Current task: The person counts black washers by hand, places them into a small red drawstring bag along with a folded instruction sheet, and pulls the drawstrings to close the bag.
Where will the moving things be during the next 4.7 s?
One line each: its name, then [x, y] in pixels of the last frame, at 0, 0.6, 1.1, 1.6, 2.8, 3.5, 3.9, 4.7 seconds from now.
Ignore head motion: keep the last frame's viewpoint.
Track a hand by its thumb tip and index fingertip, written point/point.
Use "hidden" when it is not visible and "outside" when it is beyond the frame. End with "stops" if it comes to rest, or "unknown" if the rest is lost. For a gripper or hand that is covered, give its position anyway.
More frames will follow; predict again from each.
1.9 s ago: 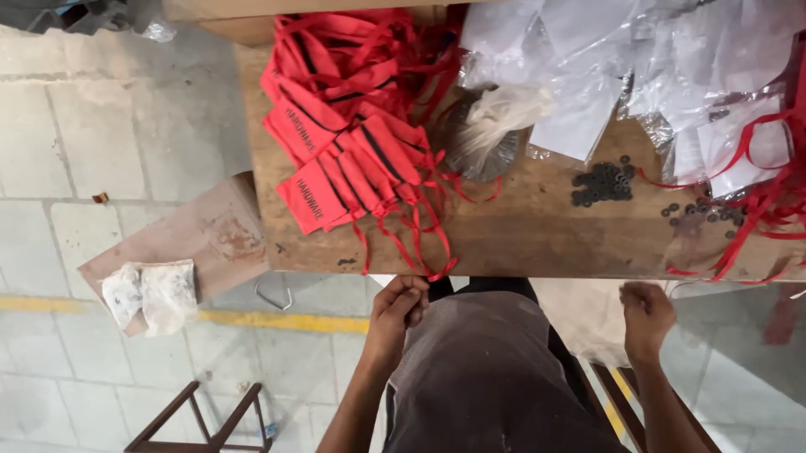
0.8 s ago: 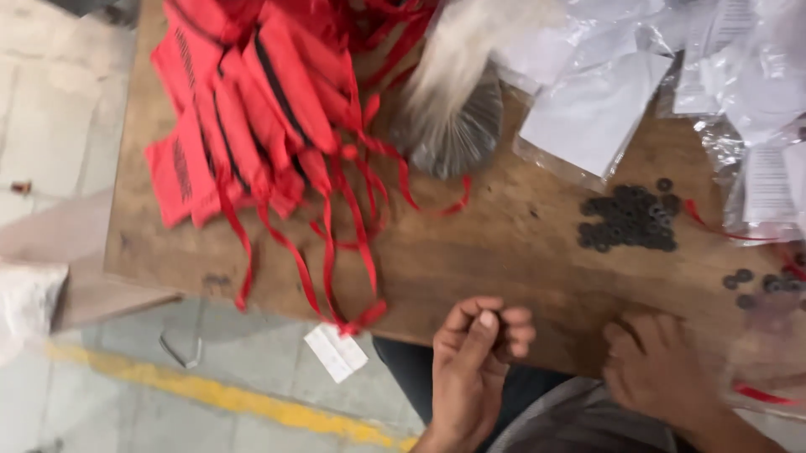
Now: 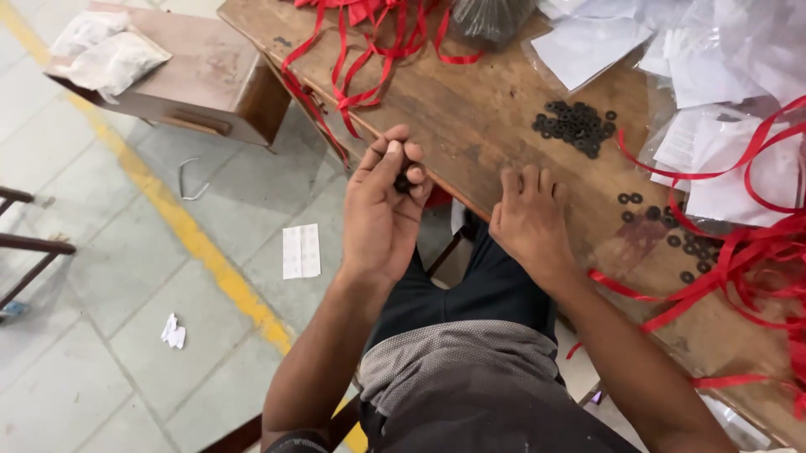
handful of black washers: [403, 180] [495, 183] [539, 156] [533, 160] [543, 163] [561, 170] stops
left hand: [390, 147]/[403, 133] [490, 160]/[504, 144] [530, 152]/[534, 150] [525, 160]/[531, 157] [529, 164]/[543, 157] [546, 172]/[560, 167] stops
right hand: [501, 206]/[508, 179] [510, 192]/[520, 175] [506, 206]/[520, 173] [601, 146]/[610, 136] [607, 149]/[610, 138] [570, 170]/[575, 155] [568, 176]/[574, 160] [567, 178]/[573, 162]

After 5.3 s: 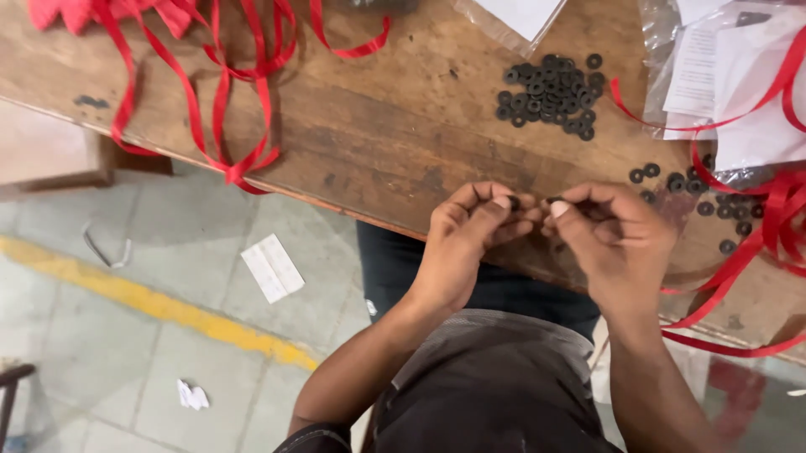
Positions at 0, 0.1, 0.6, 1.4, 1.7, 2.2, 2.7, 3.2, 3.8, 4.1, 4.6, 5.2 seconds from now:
handful of black washers: [513, 203] [498, 213] [487, 192] [489, 195] [496, 189] [439, 184] hidden hidden [487, 169] [490, 182] [496, 181] [488, 186]
left hand: [500, 199]/[512, 199] [493, 195]/[505, 193] [461, 155]/[485, 170] [391, 150]/[510, 126] [414, 144]/[513, 124] [428, 153]/[450, 178] [421, 154]/[443, 195] [418, 161]/[443, 196] [388, 117]/[509, 99] [400, 130]/[518, 111] [396, 131]/[518, 109] [391, 137]/[507, 114]
right hand: [560, 208]/[565, 196] [579, 206]/[584, 195] [585, 214]/[595, 207] [579, 197]/[588, 184] [559, 206]/[563, 191] [522, 99]/[541, 45] outside outside [519, 192]/[500, 157] [526, 185]/[515, 154] [521, 227]/[494, 198] [575, 79]/[576, 69]

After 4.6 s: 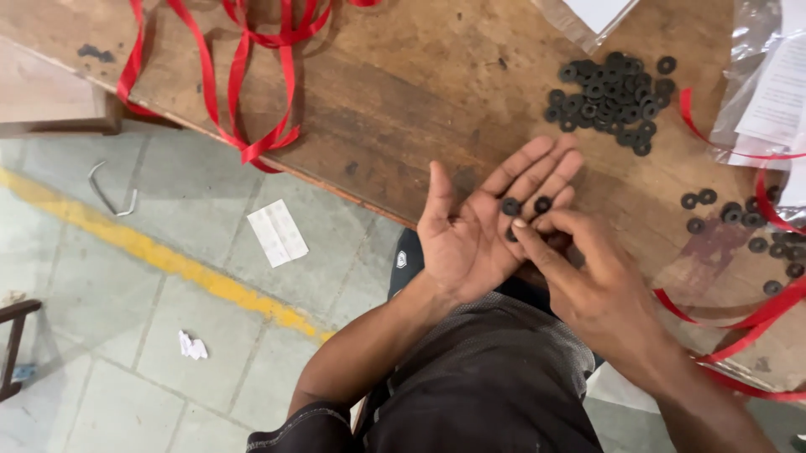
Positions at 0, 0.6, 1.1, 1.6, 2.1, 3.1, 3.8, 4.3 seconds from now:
right hand: [541, 256]/[517, 228] [612, 108]/[615, 97] [537, 234]/[529, 214] [641, 165]/[647, 153] [630, 116]/[632, 96] [543, 199]/[545, 184] [535, 206]/[537, 184] [723, 205]/[733, 183]

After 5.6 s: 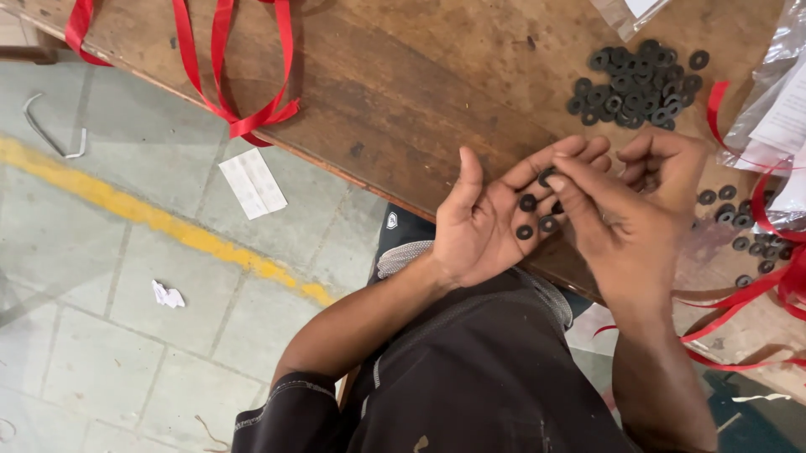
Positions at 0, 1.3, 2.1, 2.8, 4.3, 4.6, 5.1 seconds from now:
left hand: [458, 143]/[577, 142] [436, 141]/[568, 132] [439, 139]/[564, 129] [444, 136]/[567, 133] stops
right hand: [554, 183]/[567, 159] [602, 261]/[550, 222] [587, 246]/[609, 221] [575, 177]/[582, 165] [558, 206]/[569, 183] [558, 205]/[567, 189] [606, 214]/[611, 200]

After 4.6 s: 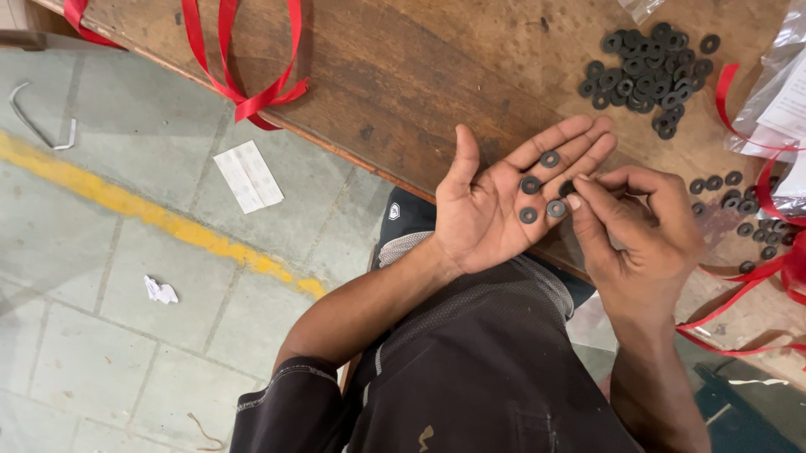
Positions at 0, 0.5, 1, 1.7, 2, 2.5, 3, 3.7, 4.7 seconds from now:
handful of black washers: [545, 193] [547, 192] [548, 195] [546, 177] [570, 179] [564, 163] [567, 159] [563, 160] [569, 197]
red HARDWARE drawstring bag: hidden hidden hidden hidden hidden hidden hidden outside [494, 107]
left hand: [458, 119]/[582, 121] [456, 118]/[587, 121] [456, 122]/[586, 125] [504, 143]/[572, 155] [539, 153]/[606, 174] [418, 62]/[428, 15] unknown
right hand: [572, 196]/[583, 180] [620, 207]/[626, 193] [603, 214]/[619, 194] [664, 177]/[636, 147] [627, 150]/[590, 133] [694, 131]/[573, 109] [667, 125]/[564, 116] [657, 131]/[554, 120] [650, 156]/[553, 146]

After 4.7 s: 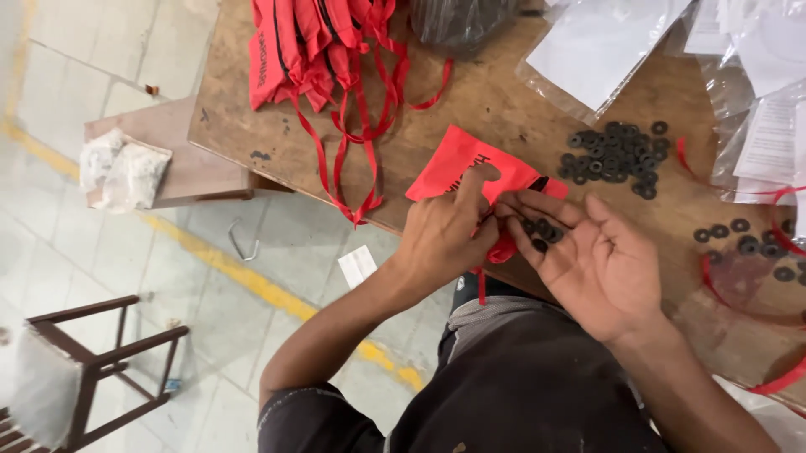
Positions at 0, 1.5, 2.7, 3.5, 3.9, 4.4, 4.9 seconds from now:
red HARDWARE drawstring bag: [476, 179] [481, 190] [422, 176] [398, 179] [397, 185] [302, 192] [302, 192]
clear packet with white sheet and stickers: hidden hidden hidden hidden hidden [434, 173] [460, 185]
printed instruction sheet in clear sleeve: hidden hidden hidden outside outside outside [605, 207]
left hand: [490, 216]/[491, 182] [442, 202]/[442, 187] [457, 189]/[452, 182] [455, 189]/[452, 182] [450, 189]/[447, 182] [387, 179]/[454, 153] [411, 179]/[471, 158]
right hand: [592, 193]/[523, 197] [547, 152]/[449, 160] outside outside outside [473, 266]/[444, 249] [555, 206]/[514, 203]

